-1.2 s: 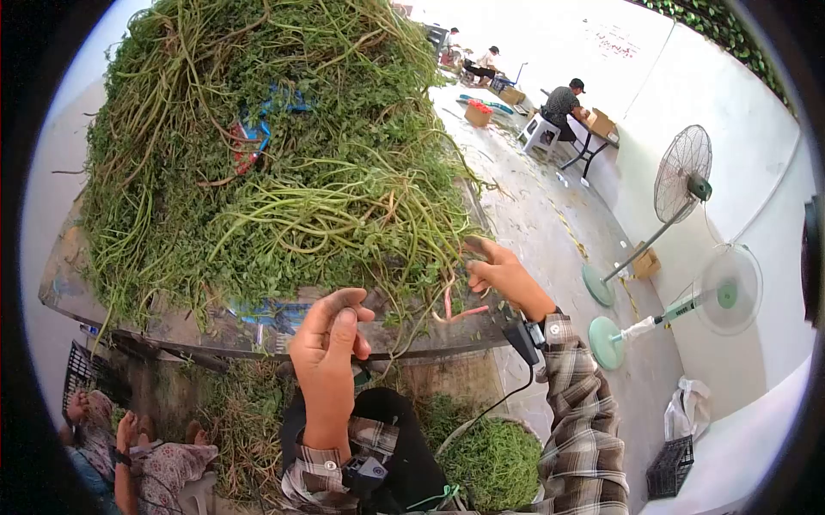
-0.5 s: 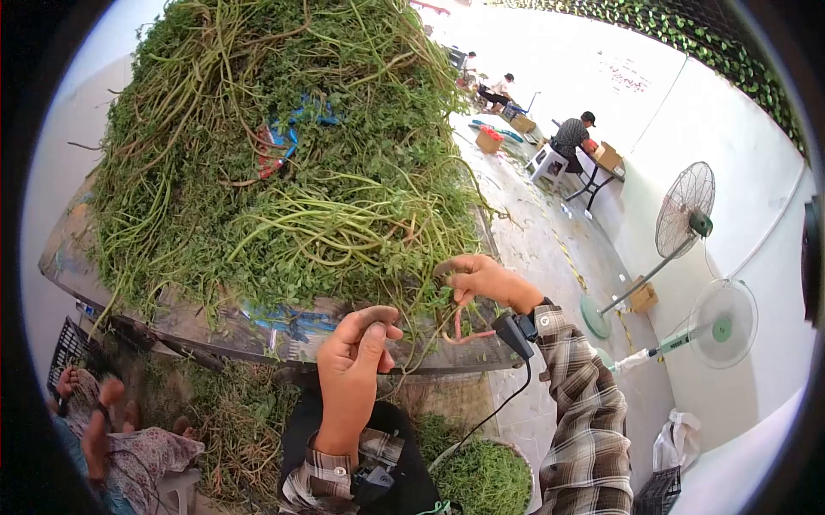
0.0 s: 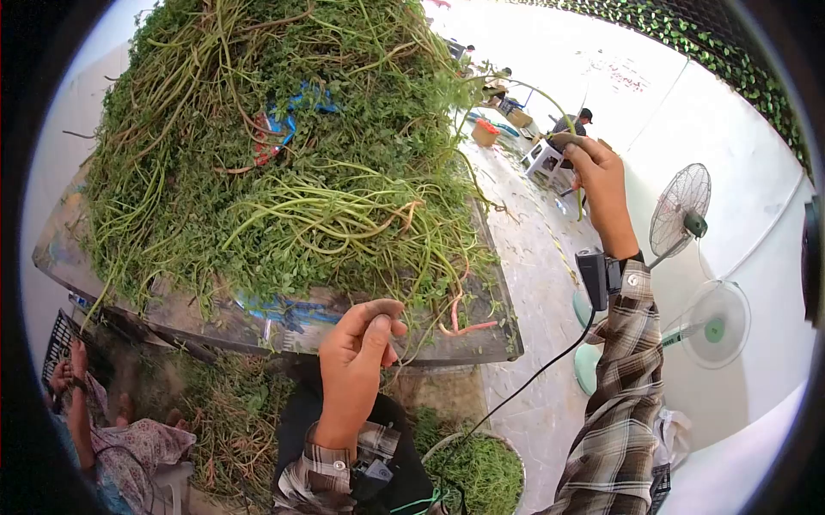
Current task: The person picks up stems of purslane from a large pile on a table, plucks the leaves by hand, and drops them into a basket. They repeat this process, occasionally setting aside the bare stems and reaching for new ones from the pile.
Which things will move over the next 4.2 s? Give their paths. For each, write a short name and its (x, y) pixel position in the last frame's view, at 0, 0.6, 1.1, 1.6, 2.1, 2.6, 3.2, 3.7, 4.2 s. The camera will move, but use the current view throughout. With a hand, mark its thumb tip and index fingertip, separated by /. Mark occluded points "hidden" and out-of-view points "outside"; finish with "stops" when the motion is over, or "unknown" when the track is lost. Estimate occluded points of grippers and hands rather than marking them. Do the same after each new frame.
long green purslane stem: (544, 97) (477, 222) (463, 283) (456, 321) (488, 339) (506, 328) (499, 377) (407, 364) (409, 366)
plucked purslane leaves: hidden hidden hidden hidden hidden hidden (561, 308) (586, 399) hidden
left hand: (384, 318)/(398, 306) (386, 319)/(400, 308) (430, 338)/(439, 328) (467, 362)/(472, 370) (476, 376)/(481, 373) (475, 383)/(476, 386) (489, 393)/(488, 397) (397, 327)/(415, 338) (386, 322)/(407, 330)
right hand: (564, 153)/(554, 142) (514, 260)/(495, 256) (476, 377)/(466, 370) (497, 374)/(497, 350) (514, 351)/(505, 365) (567, 339)/(546, 350) (533, 327)/(526, 337) (571, 411)/(564, 423) (504, 437)/(494, 430)

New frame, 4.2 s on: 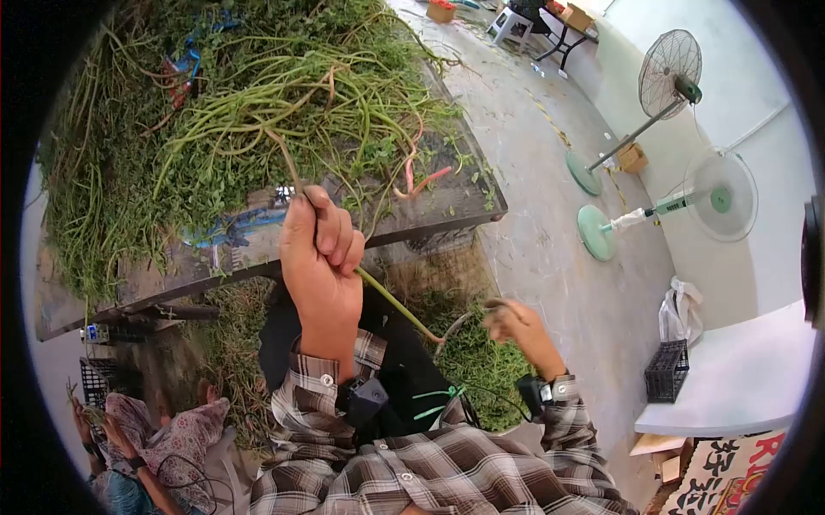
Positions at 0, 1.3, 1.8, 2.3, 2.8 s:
thin curved purslane stem: (438, 58) (438, 58) (438, 58) (425, 59) (424, 12)
left hand: (293, 198)/(321, 201) (300, 197)/(331, 179) (311, 190)/(337, 181) (320, 199)/(342, 193) (326, 203)/(347, 197)
right hand: (501, 316)/(490, 309) (533, 175)/(535, 161) (470, 78)/(479, 57) (451, 84)/(456, 71) (469, 17)/(467, 22)

